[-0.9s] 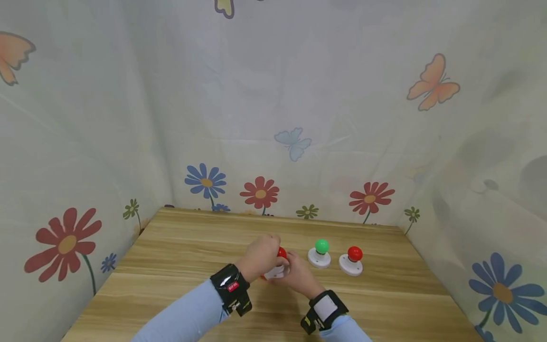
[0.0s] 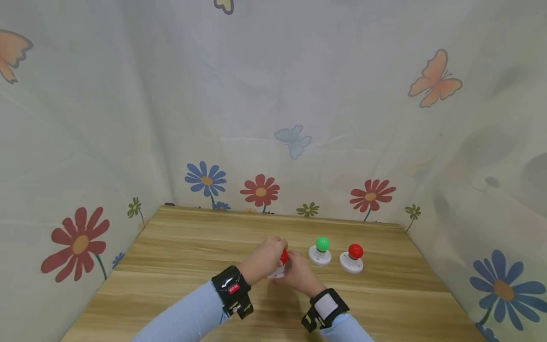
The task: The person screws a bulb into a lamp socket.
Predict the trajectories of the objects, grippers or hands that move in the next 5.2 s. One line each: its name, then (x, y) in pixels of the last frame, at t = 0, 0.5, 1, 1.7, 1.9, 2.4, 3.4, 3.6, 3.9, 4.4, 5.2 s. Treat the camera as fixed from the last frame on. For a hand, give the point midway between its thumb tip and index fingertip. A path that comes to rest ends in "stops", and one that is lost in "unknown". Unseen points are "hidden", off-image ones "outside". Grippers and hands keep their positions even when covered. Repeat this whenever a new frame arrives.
red light bulb: (283, 256) (280, 254) (288, 253) (391, 257) (387, 264) stops
white round lamp socket: (278, 272) (276, 268) (284, 267) (385, 267) (379, 273) stops
left hand: (288, 254) (258, 236) (228, 257) (222, 258) (220, 258) (224, 257) (234, 269) (236, 270) (238, 272) (245, 279) (246, 287)
right hand: (277, 264) (277, 263) (286, 259) (385, 265) (380, 273) (372, 231) (315, 274) (302, 260) (289, 259) (286, 262) (286, 263)

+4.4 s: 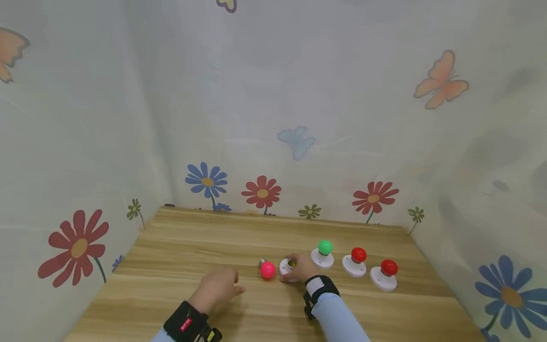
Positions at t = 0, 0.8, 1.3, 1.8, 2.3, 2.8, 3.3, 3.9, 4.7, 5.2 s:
pink light bulb: (268, 270) (268, 270) (268, 270) (268, 270) (268, 270) (268, 270) (268, 272) (262, 244) (279, 256) (278, 258)
white round lamp socket: (288, 268) (288, 267) (288, 267) (288, 267) (288, 267) (288, 257) (285, 268) (282, 270) (278, 275) (277, 278)
left hand: (245, 283) (247, 291) (248, 290) (247, 298) (246, 298) (255, 278) (274, 263) (271, 243) (290, 253) (289, 252)
right hand: (287, 265) (287, 265) (288, 266) (287, 265) (287, 265) (287, 254) (285, 264) (281, 268) (274, 266) (272, 269)

